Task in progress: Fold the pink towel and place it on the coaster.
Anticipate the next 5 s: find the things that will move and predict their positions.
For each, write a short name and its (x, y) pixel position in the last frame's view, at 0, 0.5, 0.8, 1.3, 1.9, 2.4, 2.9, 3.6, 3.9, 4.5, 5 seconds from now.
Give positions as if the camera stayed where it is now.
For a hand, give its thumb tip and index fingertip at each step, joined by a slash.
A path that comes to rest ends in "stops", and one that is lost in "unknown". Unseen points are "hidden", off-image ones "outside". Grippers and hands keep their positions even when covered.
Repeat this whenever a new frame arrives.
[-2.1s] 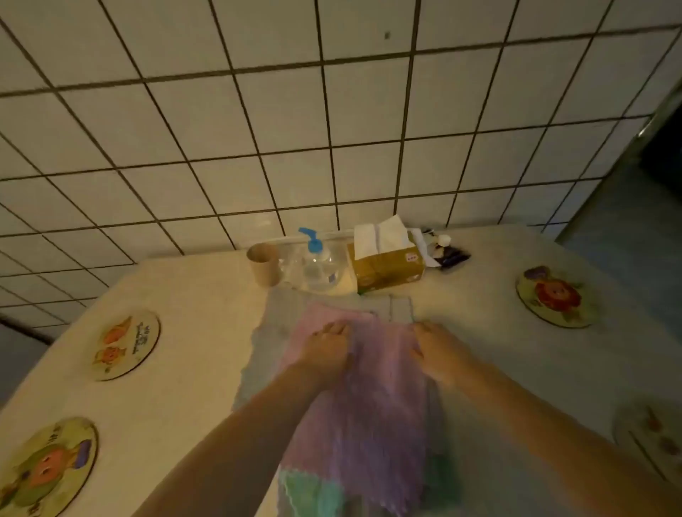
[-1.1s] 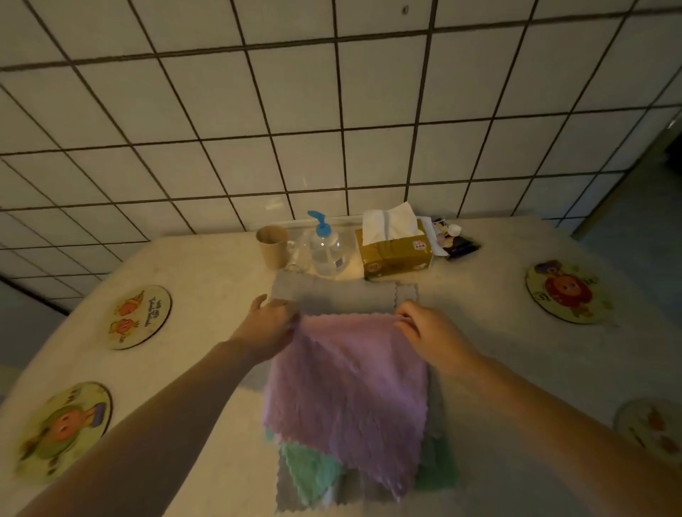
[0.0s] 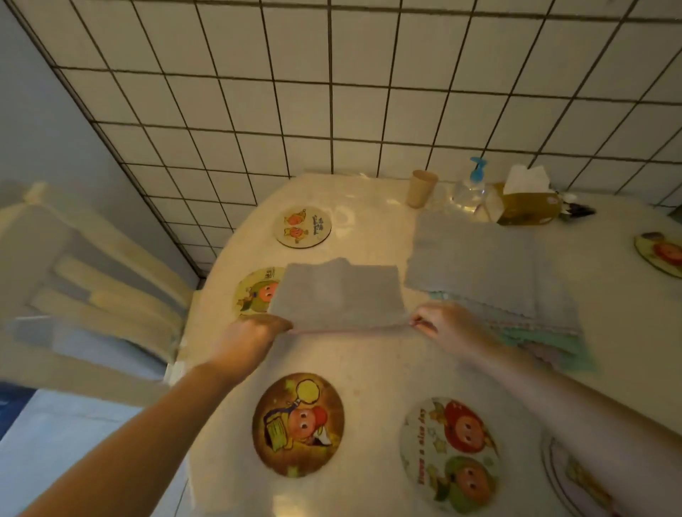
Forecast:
pink towel with gray back: (341, 297) (346, 359) (349, 361) (349, 365) (344, 336) (346, 336) (345, 336) (345, 326) (346, 312) (346, 333) (346, 333)
left hand: (268, 346)/(286, 330) (314, 410)/(303, 414) (295, 312)/(294, 320) (294, 292)/(294, 292) (329, 368)/(332, 354) (326, 418)/(329, 390) (297, 412)/(310, 386) (297, 329)/(300, 328) (288, 299)/(289, 306) (285, 313)/(285, 321) (284, 306)/(282, 317)
right hand: (413, 326)/(412, 325) (406, 416)/(425, 423) (402, 317)/(399, 319) (391, 292)/(394, 293) (395, 363)/(388, 357) (406, 395)/(400, 391) (397, 381)/(412, 372) (389, 409)/(396, 390) (403, 324)/(405, 323) (404, 309)/(400, 306) (405, 306)/(404, 311)

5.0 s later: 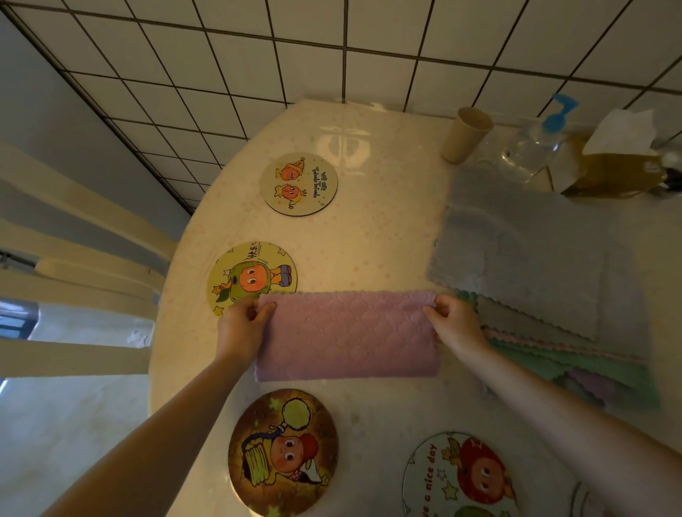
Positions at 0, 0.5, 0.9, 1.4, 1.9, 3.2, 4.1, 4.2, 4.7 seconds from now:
pink towel with gray back: (347, 335) (349, 335) (351, 335) (358, 332) (355, 332) (320, 334) (322, 339) (323, 340) (327, 342)
left hand: (270, 300)/(269, 313) (274, 323)/(265, 334) (275, 333)/(258, 329) (370, 404)/(364, 357) (397, 398)/(382, 343) (281, 359)/(294, 353) (304, 374)/(287, 330) (306, 369)/(286, 326) (302, 345)/(289, 323)
right hand: (426, 308)/(424, 314) (416, 303)/(411, 313) (419, 313)/(423, 312) (427, 326)/(429, 332) (418, 334)/(429, 321) (326, 289)/(336, 291) (340, 367)/(344, 318) (348, 361)/(354, 314) (333, 322)/(330, 270)

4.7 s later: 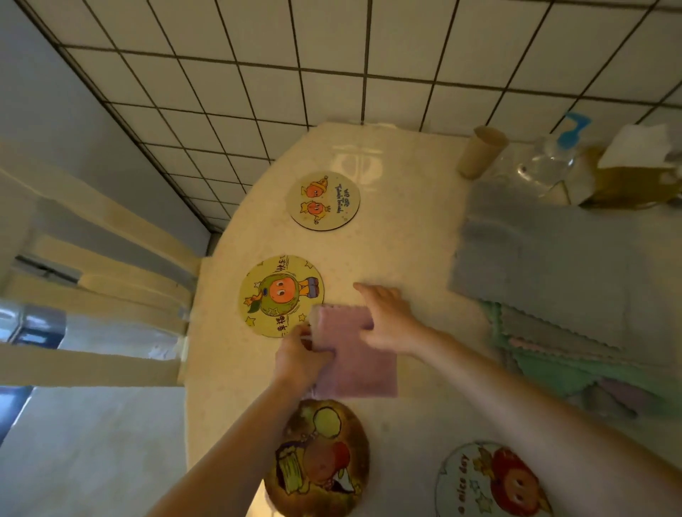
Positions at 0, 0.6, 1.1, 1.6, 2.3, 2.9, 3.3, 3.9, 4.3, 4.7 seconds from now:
pink towel with gray back: (354, 352) (308, 231) (317, 201) (323, 199) stops
pink towel with gray back: (543, 264) (543, 264) (543, 264) (543, 264) (535, 257) (541, 240) (451, 272) (404, 435) (408, 419) (404, 398)
left hand: (332, 354)/(318, 333) (285, 221)/(296, 209) (295, 182)/(292, 176) (297, 199)/(296, 186) (522, 327)/(530, 301) (462, 254)/(476, 239) (376, 277)/(398, 261) outside/(335, 507) (328, 424)/(320, 427) (337, 359)/(335, 369)
right hand: (361, 332)/(357, 281) (334, 199)/(335, 198) (351, 195)/(356, 197) (390, 225)/(394, 218) (587, 352)/(595, 341) (634, 285)/(636, 285) (572, 310)/(564, 310) outside (518, 469)/(519, 461) (500, 388)/(501, 388)

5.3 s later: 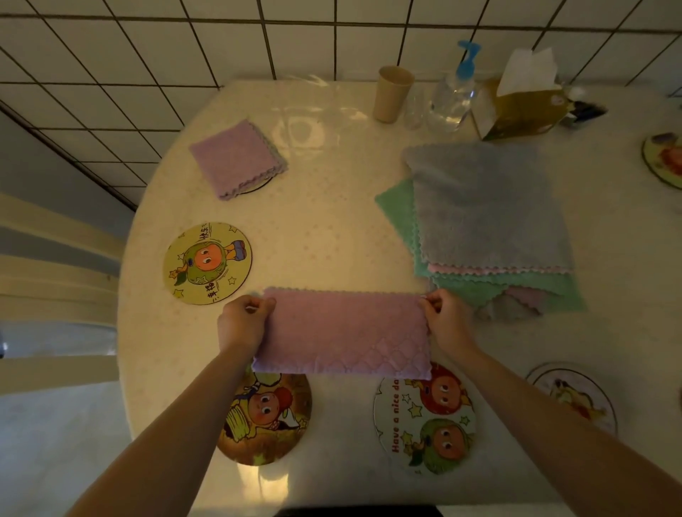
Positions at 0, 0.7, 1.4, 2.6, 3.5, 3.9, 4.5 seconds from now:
pink towel with gray back: (343, 332) (342, 338) (343, 349) (342, 382) (342, 376) (328, 357) (211, 270)
left hand: (271, 297)/(268, 309) (308, 401)/(309, 361) (345, 408)/(339, 358) (314, 381)/(317, 397) (327, 383)/(312, 382) (317, 363)/(316, 346) (166, 263)/(160, 255)
right hand: (420, 299)/(421, 302) (417, 413)/(393, 376) (410, 387)/(405, 390) (378, 365)/(381, 380) (376, 352)/(381, 347) (348, 326)/(352, 322) (243, 258)/(244, 251)

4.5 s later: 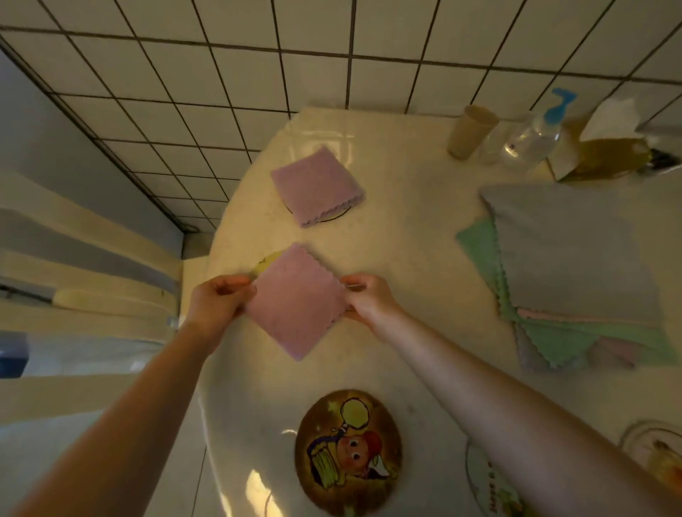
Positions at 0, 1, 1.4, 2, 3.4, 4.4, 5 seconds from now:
pink towel with gray back: (297, 301) (283, 289) (290, 291) stops
pink towel with gray back: (572, 256) (572, 256) (576, 254) (558, 248) (469, 393) (452, 419) (449, 412)
left hand: (254, 292)/(251, 283) (343, 314)/(343, 292) (522, 341)/(526, 319) (572, 308)/(560, 278) (448, 516)/(420, 492) (383, 404)/(380, 430) (378, 379)/(374, 384)
right hand: (334, 291)/(338, 285) (416, 316)/(414, 306) (607, 334)/(604, 326) (607, 325)/(612, 313) outside/(551, 490) (544, 401)/(546, 412) (533, 380)/(544, 397)

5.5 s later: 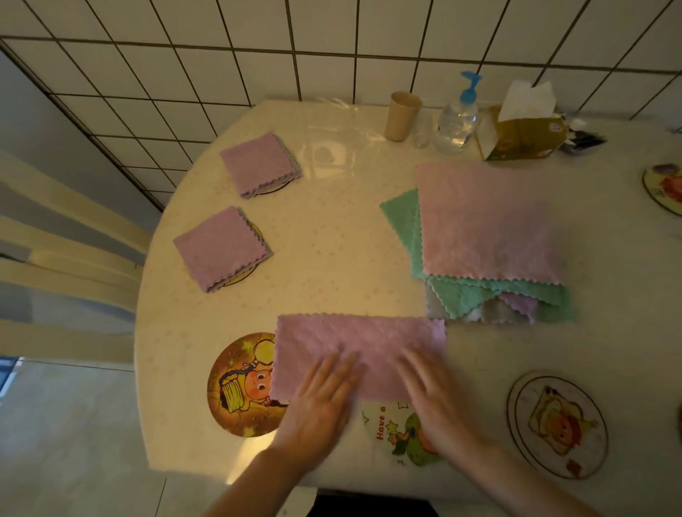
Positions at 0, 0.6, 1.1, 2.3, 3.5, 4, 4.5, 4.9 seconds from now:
pink towel with gray back: (359, 355) (359, 358) (359, 357) (313, 427) (297, 382) (298, 376) (299, 376) (276, 379)
left hand: (355, 400)/(363, 365) (297, 416)/(295, 379) (314, 401)/(325, 374) (321, 511)/(328, 476) (263, 380)/(270, 402) (273, 393)/(265, 414) (278, 408)/(263, 423) (260, 419)/(255, 421)
right hand: (422, 395)/(401, 358) (440, 428)/(415, 389) (440, 417)/(422, 388) (407, 442)/(345, 441) (308, 337)/(310, 339) (304, 325)/(314, 332) (301, 350)/(314, 319) (286, 336)/(296, 334)

